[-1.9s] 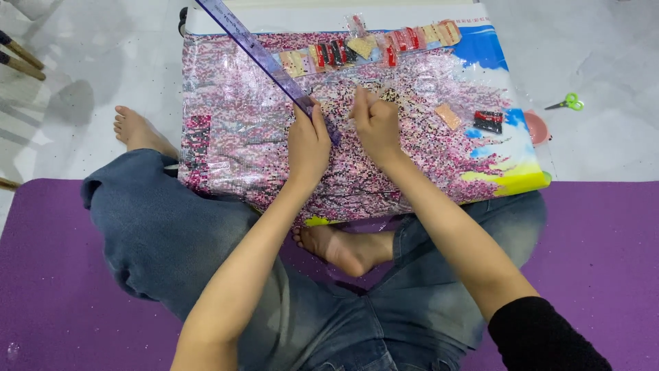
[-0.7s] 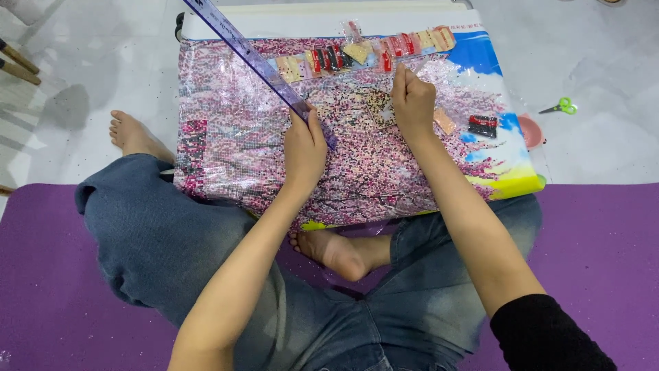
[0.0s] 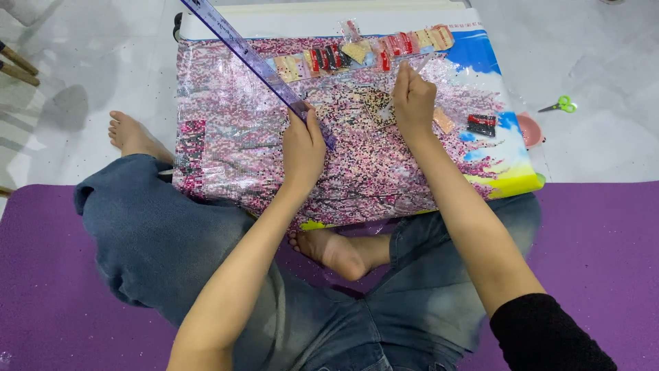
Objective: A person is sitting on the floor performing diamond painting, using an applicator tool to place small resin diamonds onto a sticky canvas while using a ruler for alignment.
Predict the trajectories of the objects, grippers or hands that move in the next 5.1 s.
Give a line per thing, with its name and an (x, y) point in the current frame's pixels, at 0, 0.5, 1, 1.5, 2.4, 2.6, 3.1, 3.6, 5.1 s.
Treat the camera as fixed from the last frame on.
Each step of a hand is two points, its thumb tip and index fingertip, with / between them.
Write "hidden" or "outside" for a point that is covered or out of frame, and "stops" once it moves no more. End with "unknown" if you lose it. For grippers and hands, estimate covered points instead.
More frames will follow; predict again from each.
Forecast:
translucent purple ruler: (252, 62) (252, 62) (257, 64) (258, 65) (342, 58) (343, 58) (340, 58) (338, 59) (331, 34)
clear diamond applicator pen: (417, 68) (373, 84) (366, 92) (363, 93) (473, 85) (456, 68) (432, 68) (429, 68) (443, 69)
left hand: (311, 113)/(314, 108) (308, 111)/(314, 112) (308, 112)/(313, 112) (309, 112)/(313, 113) (348, 137)/(340, 136) (345, 141)/(338, 129) (343, 140)/(337, 130) (345, 139)/(337, 130) (377, 90)/(375, 87)
right hand: (400, 67)/(395, 98) (362, 82)/(354, 113) (349, 94)/(348, 122) (348, 96)/(346, 122) (456, 75)/(426, 98) (435, 60)/(416, 89) (412, 65)/(400, 92) (409, 66)/(399, 95) (430, 61)/(411, 91)

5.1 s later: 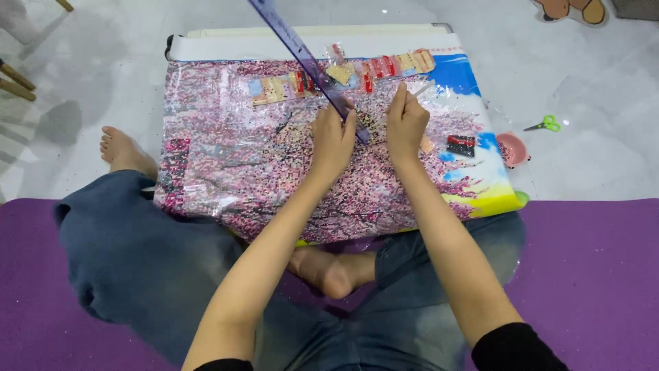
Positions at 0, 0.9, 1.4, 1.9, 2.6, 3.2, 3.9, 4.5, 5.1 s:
translucent purple ruler: (307, 60) (341, 63) (261, 52) (179, 89) (187, 91) (190, 92) (194, 93) (193, 87) (223, 89)
clear diamond applicator pen: (417, 93) (412, 93) (392, 96) (388, 97) (364, 95) (379, 92) (378, 93) (348, 118) (337, 118)
left hand: (354, 113)/(352, 110) (365, 101)/(366, 105) (313, 91)/(319, 89) (274, 131)/(280, 128) (277, 133)/(285, 131) (278, 134)/(286, 132) (277, 133)/(286, 132) (283, 135)/(289, 132) (287, 135)/(293, 136)
right hand: (404, 85)/(388, 114) (398, 87)/(385, 116) (377, 96)/(374, 121) (372, 97)/(369, 120) (353, 97)/(360, 123) (363, 91)/(365, 116) (362, 92)/(366, 119) (328, 113)/(329, 138) (320, 119)/(323, 145)

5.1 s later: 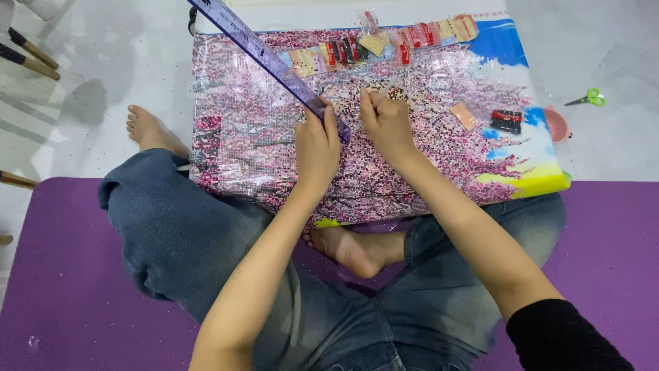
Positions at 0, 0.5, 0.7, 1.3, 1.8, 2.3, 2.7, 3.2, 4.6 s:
clear diamond applicator pen: (379, 90) (364, 86) (361, 86) (366, 84) (365, 82) (451, 48) (440, 60) (428, 64) (393, 85)
right hand: (361, 91)/(362, 119) (351, 90)/(358, 115) (347, 90)/(356, 114) (351, 87)/(353, 111) (351, 87)/(353, 112) (433, 44)/(419, 73) (413, 61)/(413, 91) (405, 65)/(407, 89) (369, 90)/(362, 118)

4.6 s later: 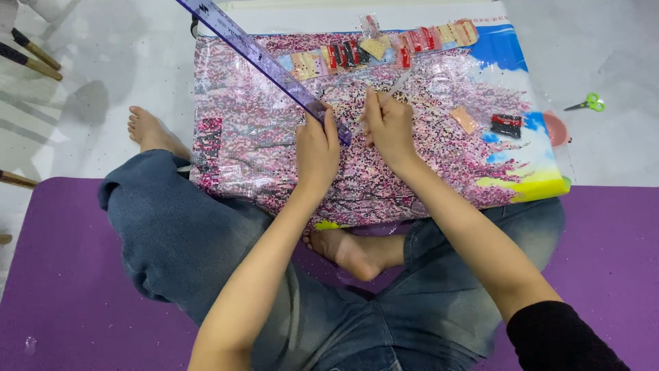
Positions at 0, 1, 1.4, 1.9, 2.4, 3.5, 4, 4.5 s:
translucent purple ruler: (257, 58) (261, 58) (259, 58) (260, 57) (254, 54) (356, 38) (352, 32) (278, 29)
clear diamond applicator pen: (392, 89) (373, 103) (377, 101) (372, 103) (424, 77) (453, 65) (460, 65) (444, 68)
left hand: (327, 110)/(331, 110) (326, 111)/(330, 112) (326, 111)/(330, 112) (327, 110)/(329, 111) (328, 110)/(330, 111) (400, 85)/(397, 88) (398, 76)/(397, 80) (351, 86)/(354, 86)
right hand: (369, 93)/(362, 121) (351, 101)/(359, 123) (355, 100)/(360, 122) (351, 103)/(358, 124) (400, 70)/(386, 81) (436, 64)/(423, 93) (437, 60)/(425, 90) (424, 66)/(420, 94)

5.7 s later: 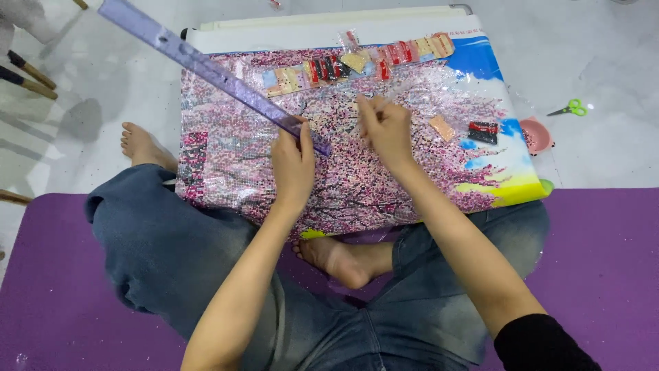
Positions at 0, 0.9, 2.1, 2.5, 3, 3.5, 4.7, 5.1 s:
translucent purple ruler: (216, 75) (235, 77) (214, 88) stops
clear diamond applicator pen: (382, 101) (337, 128) (403, 91) (402, 91) (411, 89) (418, 85) (409, 86) (417, 85)
right hand: (359, 98)/(358, 123) (322, 127)/(335, 142) (381, 90)/(382, 116) (378, 90)/(381, 116) (384, 86)/(383, 113) (400, 81)/(391, 107) (388, 83)/(387, 110) (398, 82)/(390, 109)

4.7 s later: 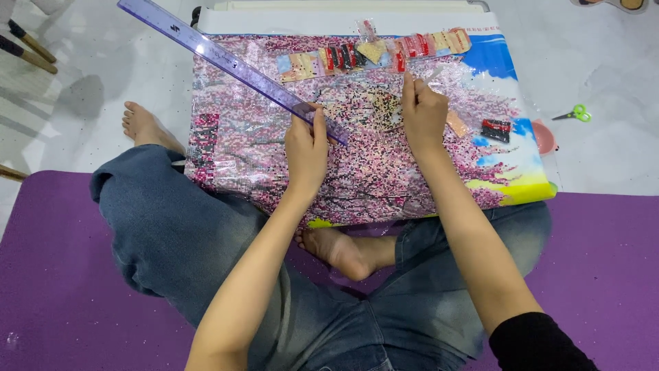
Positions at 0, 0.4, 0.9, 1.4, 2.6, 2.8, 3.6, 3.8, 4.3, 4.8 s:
translucent purple ruler: (233, 68) (232, 69) (232, 69) (233, 69) (232, 67) (238, 65) (253, 63) (253, 63) (248, 63) (247, 64)
clear diamond applicator pen: (428, 78) (436, 78) (433, 77) (431, 78) (432, 82) (387, 93) (383, 93) (378, 95) (410, 91) (437, 75)
right hand: (407, 74)/(403, 103) (417, 73)/(406, 101) (412, 74)/(405, 102) (412, 75)/(406, 101) (409, 75)/(394, 100) (367, 91)/(365, 119) (362, 93)/(360, 119) (357, 95)/(359, 123) (393, 87)/(377, 110) (413, 75)/(405, 104)

